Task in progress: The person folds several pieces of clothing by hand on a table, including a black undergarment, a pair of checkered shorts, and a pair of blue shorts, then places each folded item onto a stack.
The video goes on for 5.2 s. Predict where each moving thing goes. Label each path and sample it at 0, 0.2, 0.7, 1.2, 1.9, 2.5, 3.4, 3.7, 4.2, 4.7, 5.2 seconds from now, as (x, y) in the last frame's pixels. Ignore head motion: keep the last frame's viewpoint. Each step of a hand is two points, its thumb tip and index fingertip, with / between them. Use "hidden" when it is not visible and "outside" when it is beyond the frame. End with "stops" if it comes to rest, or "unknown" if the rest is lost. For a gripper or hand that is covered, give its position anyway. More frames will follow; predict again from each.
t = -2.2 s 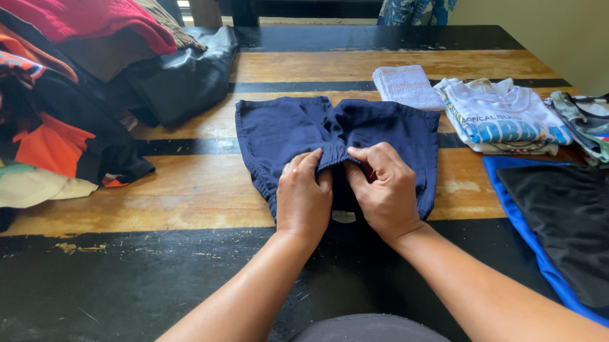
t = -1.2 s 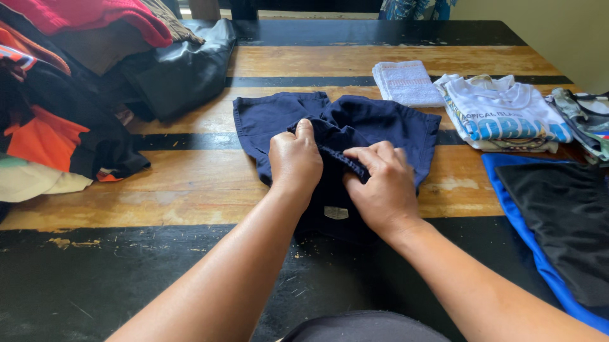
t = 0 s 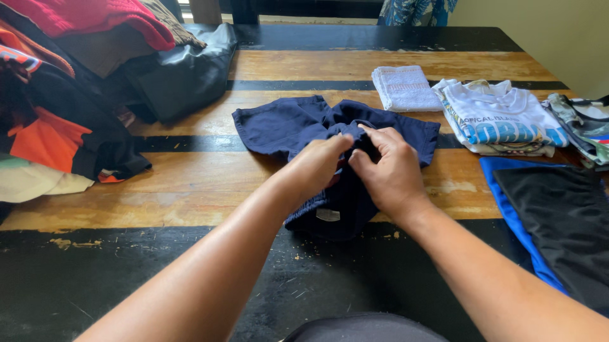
navy blue shorts: (344, 157) (344, 160) (331, 180) (310, 157) (365, 183) (352, 147) (339, 164) (341, 162) (343, 178) (344, 192) (351, 193)
left hand: (351, 135)/(356, 150) (347, 149)/(330, 124) (368, 146)/(359, 138) (311, 89)/(315, 101) (319, 68)/(321, 83) (302, 76)/(300, 48) (268, 207)/(285, 203) (338, 213)/(330, 181) (337, 240)/(331, 205) (293, 137)/(286, 138) (307, 110)/(298, 119)
right hand: (354, 152)/(360, 122) (368, 141)/(362, 126) (388, 133)/(383, 120) (389, 178)/(380, 167) (470, 102)/(464, 103) (426, 103)/(444, 92) (419, 220)/(410, 221) (346, 212)/(347, 186) (349, 241)/(347, 209) (392, 141)/(391, 141) (378, 124)/(380, 126)

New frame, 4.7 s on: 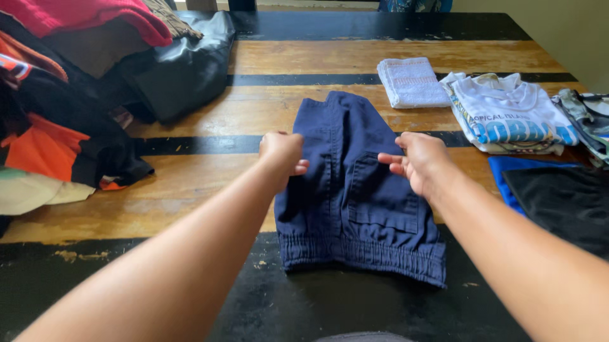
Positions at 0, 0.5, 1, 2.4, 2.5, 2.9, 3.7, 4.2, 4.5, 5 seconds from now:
navy blue shorts: (350, 192) (356, 192) (358, 198) (362, 190) (362, 188) (360, 193) (332, 175) (334, 179) (331, 183) (331, 183)
left hand: (296, 137)/(289, 137) (310, 106)/(300, 114) (311, 143)/(314, 146) (332, 95)/(346, 97) (327, 84)/(333, 94) (315, 116)/(306, 103) (257, 204)/(240, 206) (260, 167)/(246, 160) (254, 195)/(242, 183) (279, 135)/(266, 148)
right hand: (400, 139)/(399, 138) (384, 119)/(386, 121) (408, 171)/(392, 166) (402, 106)/(407, 103) (420, 98)/(426, 97) (395, 111)/(395, 103) (393, 167)/(385, 157) (393, 179)/(386, 166) (391, 185)/(385, 164) (399, 144)/(389, 134)

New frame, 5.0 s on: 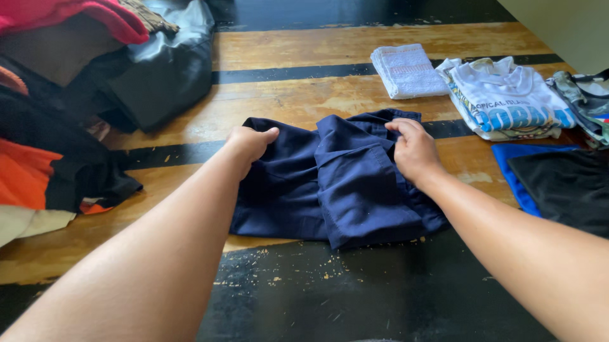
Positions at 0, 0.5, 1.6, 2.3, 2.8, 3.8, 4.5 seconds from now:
navy blue shorts: (333, 181) (331, 175) (331, 176) (332, 179) (346, 193) (326, 180) (326, 173)
left hand: (276, 133)/(261, 146) (251, 119)/(241, 118) (316, 153)/(322, 140) (323, 175)/(317, 143) (359, 144)/(342, 122) (241, 127)/(226, 150) (240, 104)/(241, 106)
right hand: (401, 136)/(391, 126) (379, 135)/(388, 117) (376, 136)/(391, 116) (375, 136)/(390, 115) (409, 139)/(398, 122) (398, 145)/(394, 129) (393, 127)/(401, 109)

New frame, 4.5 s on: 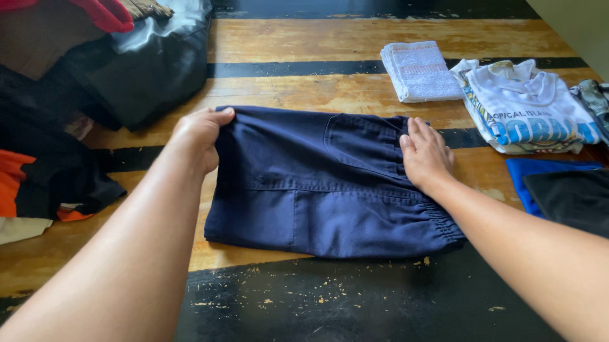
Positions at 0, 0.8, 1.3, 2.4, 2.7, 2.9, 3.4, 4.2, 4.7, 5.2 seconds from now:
navy blue shorts: (325, 184) (331, 177) (355, 181) (318, 212) (316, 209) (317, 212) (322, 205) (324, 204) (322, 206) (330, 204)
left hand: (232, 108)/(234, 110) (251, 107)/(250, 110) (215, 147)/(195, 138) (229, 189)/(229, 196) (237, 192)/(235, 201) (238, 196)/(235, 201) (246, 140)/(242, 150) (260, 149)/(246, 135) (304, 161)/(294, 128) (299, 156)/(290, 130)
right hand: (401, 136)/(410, 115) (397, 102)/(401, 114) (443, 145)/(452, 145) (377, 187)/(389, 207) (393, 194)/(399, 203) (394, 192)/(399, 199) (380, 146)/(389, 166) (376, 133)/(387, 136) (319, 148)/(324, 123) (391, 118)/(391, 113)

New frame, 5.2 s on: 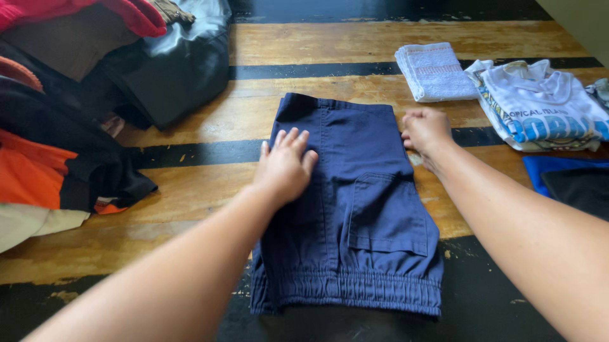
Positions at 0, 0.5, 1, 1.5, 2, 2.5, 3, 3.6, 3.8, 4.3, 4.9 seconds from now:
navy blue shorts: (344, 203) (347, 202) (344, 199) (346, 207) (337, 213) (337, 225) (340, 226) (348, 235) (354, 264) (342, 204) (339, 202)
left hand: (316, 156)/(306, 131) (356, 212)/(342, 170) (366, 216)/(337, 164) (326, 188)/(311, 155) (282, 269)/(297, 245) (268, 332)/(285, 282) (275, 333)/(287, 273) (270, 302)/(287, 270) (257, 280)/(281, 266) (281, 147)/(290, 166) (279, 150)/(279, 159)
right hand: (402, 120)/(402, 115) (386, 149)/(383, 132) (397, 135)/(384, 122) (357, 181)/(364, 154) (373, 255)/(369, 223) (395, 335)/(378, 294) (416, 299)/(395, 277) (472, 258)/(461, 236) (495, 248)/(476, 240) (413, 132)/(405, 134) (391, 150)/(391, 151)

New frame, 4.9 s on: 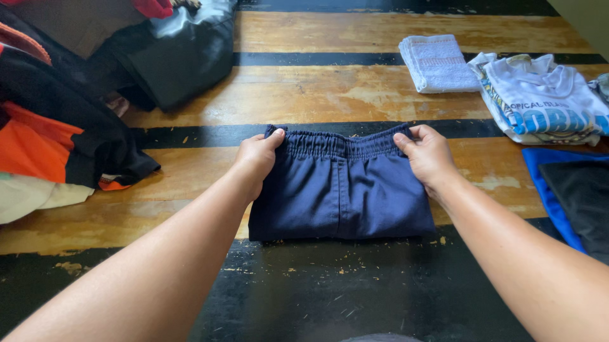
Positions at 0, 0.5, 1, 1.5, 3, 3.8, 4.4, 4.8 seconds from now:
navy blue shorts: (341, 185) (339, 194) (337, 205) (338, 206) (340, 215) (505, 237) outside outside
left hand: (283, 130)/(282, 141) (271, 173)/(279, 185) (263, 205)/(254, 206) (330, 208)/(308, 169) (277, 236)/(248, 242) (444, 196)/(448, 185) (608, 161)/(607, 164) (551, 167)/(548, 172)
right hand: (395, 135)/(395, 137) (422, 180)/(412, 192) (420, 206)/(425, 212) (357, 200)/(369, 176) (400, 223)/(405, 225) outside/(564, 242) outside outside

